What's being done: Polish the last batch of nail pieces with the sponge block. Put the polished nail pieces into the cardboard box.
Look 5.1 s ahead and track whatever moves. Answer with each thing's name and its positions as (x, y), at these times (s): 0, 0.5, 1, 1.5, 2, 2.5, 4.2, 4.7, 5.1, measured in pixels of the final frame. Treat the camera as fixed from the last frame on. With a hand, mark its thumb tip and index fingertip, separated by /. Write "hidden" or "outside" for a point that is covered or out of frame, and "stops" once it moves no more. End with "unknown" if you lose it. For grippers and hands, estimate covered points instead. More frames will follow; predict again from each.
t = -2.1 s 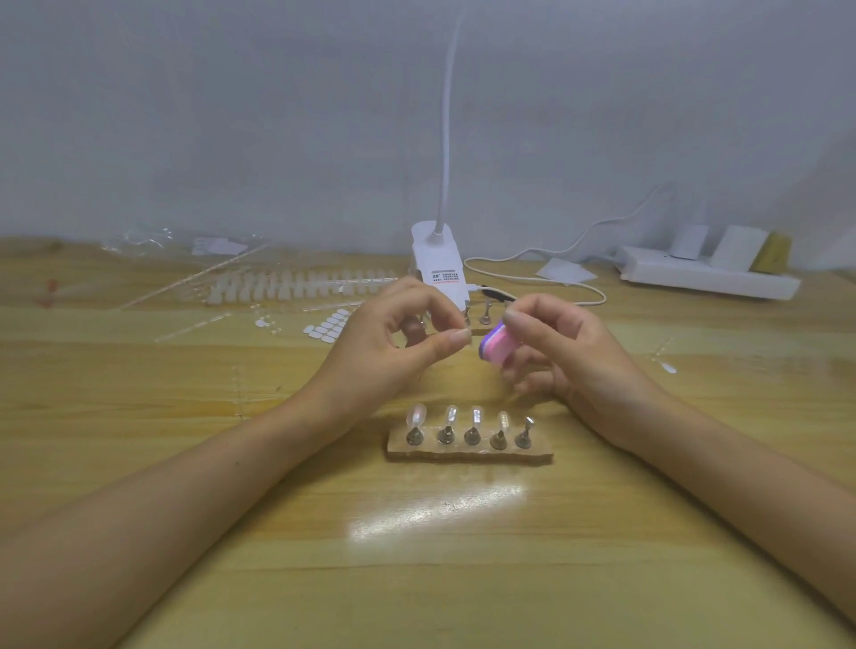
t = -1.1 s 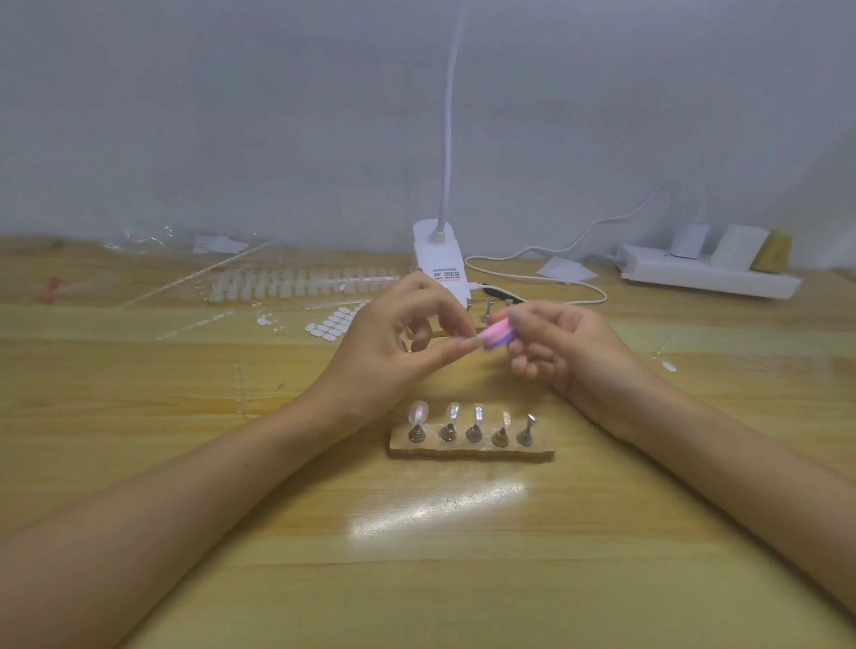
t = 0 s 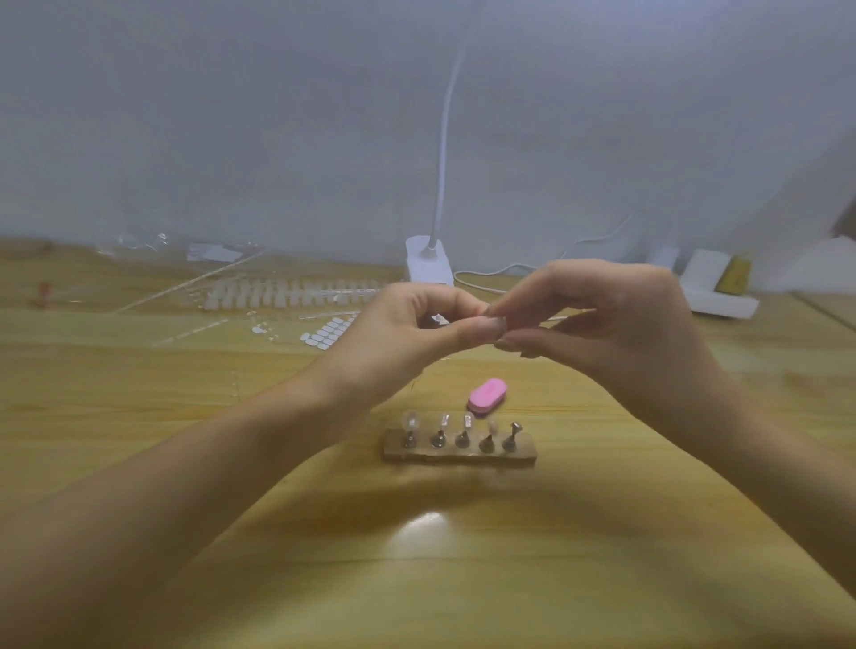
wooden display rack with five nail pieces: (459, 447) (459, 447) (459, 447) (479, 426) (501, 442) (512, 444) outside outside hidden
clear nail piece: (498, 322) (535, 380) (541, 397) (516, 427) (516, 426) hidden hidden hidden hidden
left hand: (507, 320)/(501, 337) (538, 385)/(531, 395) (562, 393)/(518, 358) (537, 433)/(540, 357) (527, 430)/(538, 352) (551, 462)/(552, 341) unknown
right hand: (499, 341)/(496, 318) (532, 393)/(541, 379) (530, 406)/(543, 393) (513, 439)/(519, 427) (517, 394)/(517, 419) (516, 392)/(519, 409) outside outside unknown

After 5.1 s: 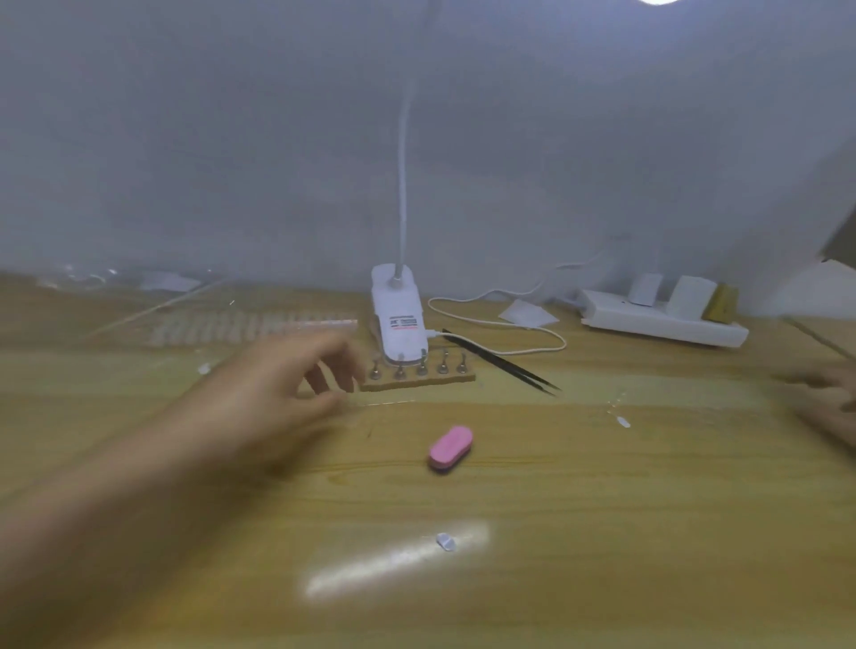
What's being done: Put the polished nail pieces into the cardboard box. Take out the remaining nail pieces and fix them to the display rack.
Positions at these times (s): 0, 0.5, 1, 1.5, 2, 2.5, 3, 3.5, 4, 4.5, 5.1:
pink and purple sponge block: (451, 447) (454, 442) (519, 405) stops
wooden display rack with metal pegs: (419, 376) (419, 376) (419, 376) (419, 376) (416, 394) (382, 454) (387, 447) stops
short strip of clear nail pieces: (385, 405) (385, 405) (370, 425) (255, 297) (298, 368) (350, 453) (413, 558) (395, 520) (402, 516) (399, 513) (367, 536)
clear nail piece: hidden hidden hidden hidden hidden hidden hidden hidden hidden (359, 441) (387, 462)
left hand: (349, 391)/(367, 381) (360, 420)/(356, 412) (334, 406)/(341, 409) (251, 272)/(249, 252) (269, 304)/(269, 293) (308, 390)/(314, 365) (483, 472)/(457, 428) (393, 521)/(371, 483) (363, 472)/(364, 500) (379, 444)/(371, 412) (401, 462)/(405, 428)

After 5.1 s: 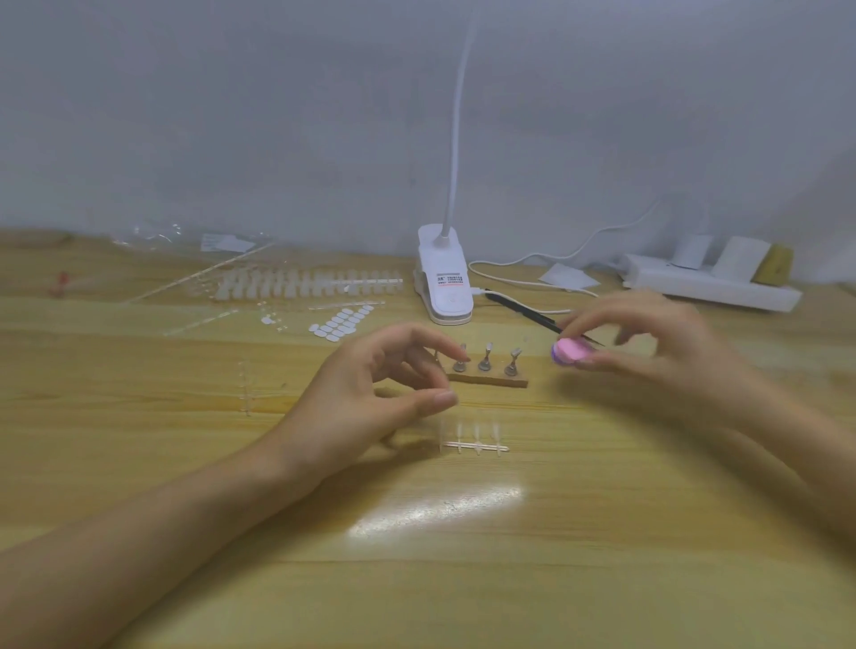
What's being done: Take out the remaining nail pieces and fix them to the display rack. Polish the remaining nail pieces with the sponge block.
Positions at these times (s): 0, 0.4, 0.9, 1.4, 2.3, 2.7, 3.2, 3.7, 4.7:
pink and purple sponge block: (572, 351) (471, 434) (479, 427) (468, 430) (477, 421) (479, 427) (488, 409) (481, 415) (479, 422)
clear nail piece: (449, 393) (465, 413) (463, 394) (467, 398) (470, 408) (469, 407) (475, 417) (471, 409) (469, 403)
left hand: (461, 395)/(466, 362) (474, 414)/(486, 376) (470, 393)/(477, 362) (474, 398)/(474, 363) (472, 402)/(482, 384) (471, 404)/(479, 383) (479, 411)/(483, 389) (475, 407)/(484, 382) (471, 404)/(483, 378)
right hand: (570, 355)/(564, 345) (478, 440)/(476, 403) (480, 418)/(498, 395) (482, 412)/(488, 395) (489, 401)/(490, 396) (489, 400)/(493, 397) (498, 389)/(506, 386) (492, 395)/(500, 393) (487, 398)/(500, 395)

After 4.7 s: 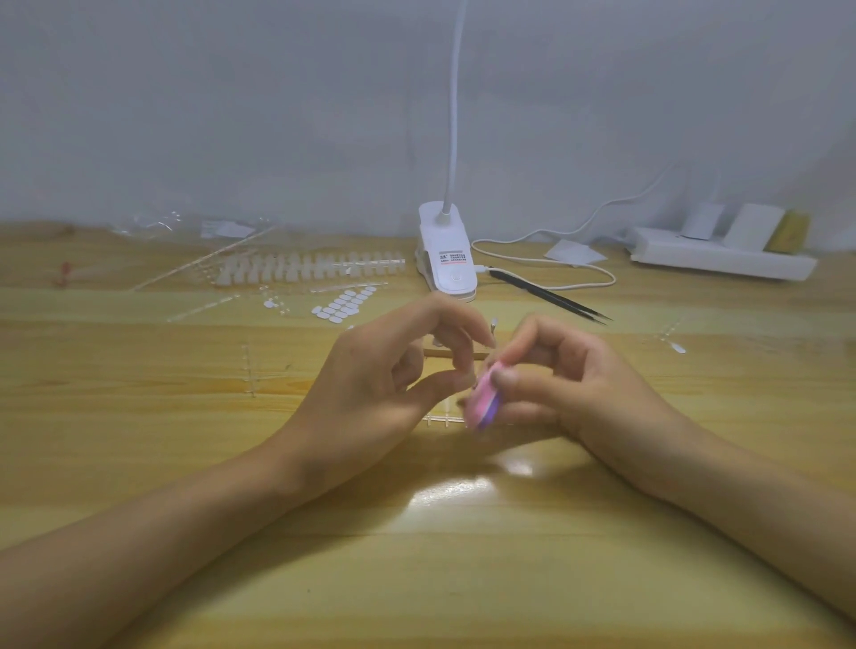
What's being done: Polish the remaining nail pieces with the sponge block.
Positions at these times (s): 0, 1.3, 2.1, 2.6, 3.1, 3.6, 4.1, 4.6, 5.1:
pink and purple sponge block: (484, 396) (507, 350) (493, 370) (476, 405) (488, 369) (501, 345) (511, 343) (511, 346) (518, 378)
clear nail piece: (473, 376) (475, 379) (476, 376) (470, 369) (470, 369) (472, 372) (478, 383) (487, 402) (457, 343)
left hand: (475, 378)/(486, 351) (476, 378)/(489, 337) (478, 377)/(488, 327) (474, 370)/(480, 324) (475, 371)/(484, 329) (474, 373)/(484, 332) (476, 378)/(493, 341) (479, 396)/(501, 345) (461, 339)/(443, 261)
right hand: (492, 371)/(505, 368) (512, 349)/(521, 343) (511, 343)/(514, 334) (491, 375)/(498, 363) (501, 364)/(509, 351) (515, 346)/(523, 336) (522, 337)/(524, 331) (526, 331)/(527, 324) (521, 347)/(512, 320)

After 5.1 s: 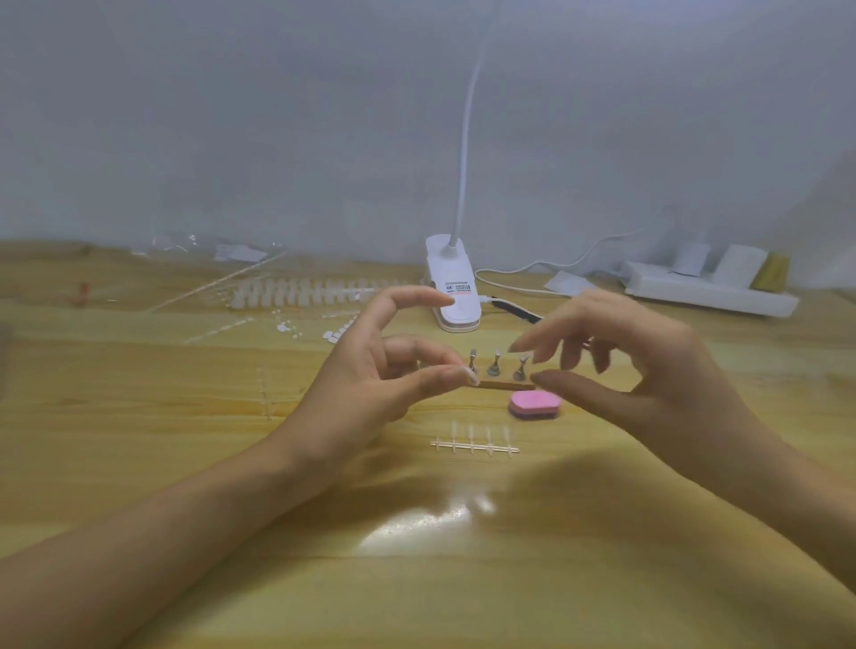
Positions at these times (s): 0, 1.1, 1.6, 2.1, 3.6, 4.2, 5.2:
short strip of clear nail pieces: (475, 442) (475, 442) (475, 442) (475, 442) (453, 439) (454, 444) (475, 436)
clear nail piece: (469, 375) (427, 346) (428, 359) (426, 361) (426, 361) hidden hidden
left hand: (474, 372)/(456, 298) (442, 368)/(429, 285) (440, 368)/(421, 294) (436, 371)/(419, 296) (418, 356)/(420, 314) (431, 379)/(435, 361) (468, 417)/(455, 421)
right hand: (529, 380)/(520, 356) (426, 346)/(430, 342) (420, 361)/(424, 354) (418, 362)/(424, 358) (453, 446)/(457, 413) (459, 452)/(469, 416) (464, 456)/(470, 428)

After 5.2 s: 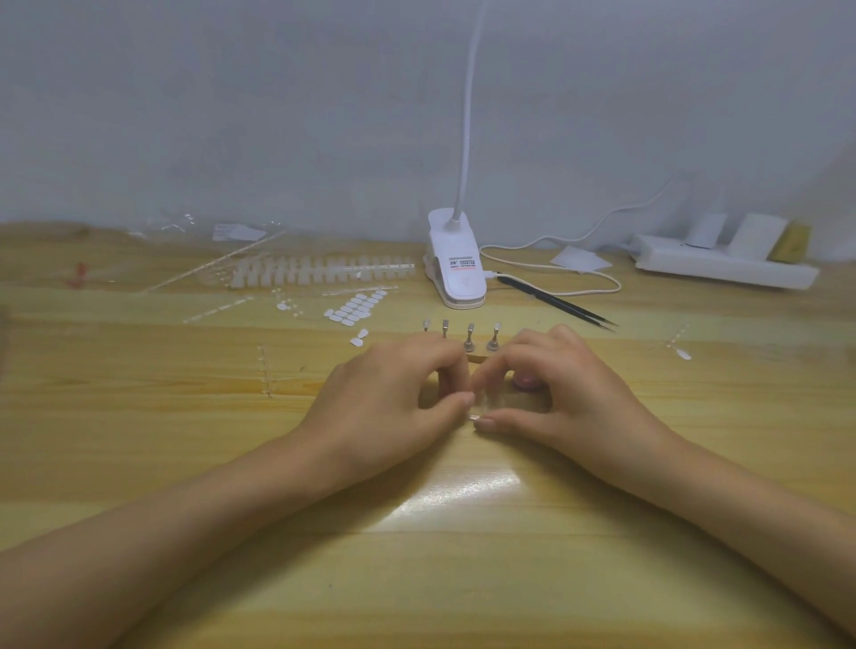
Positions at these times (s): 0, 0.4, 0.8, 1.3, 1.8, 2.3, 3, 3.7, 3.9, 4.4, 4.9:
pink and purple sponge block: (527, 381) (527, 381) (527, 381) (543, 369) (483, 377) (503, 351) (511, 347) (510, 348) (498, 361) (498, 357) (491, 373)
clear nail piece: hidden (462, 376) (454, 354) (461, 345) (468, 356) (471, 353) stops
left hand: (472, 392)/(459, 396) (461, 372)/(452, 384) (458, 354)/(441, 361) (469, 343)/(453, 355) (474, 357)/(457, 365) (475, 352)/(460, 356) (481, 365)/(465, 364) stops
right hand: (469, 431)/(475, 402) (475, 425)/(479, 400) (493, 380)/(502, 357) (536, 380)/(546, 356) (484, 393)/(495, 374) (511, 346)/(503, 346) (512, 340)/(507, 342) (513, 341)/(504, 343) (502, 348)/(498, 347) (505, 348)/(499, 349) (499, 354)/(494, 353)

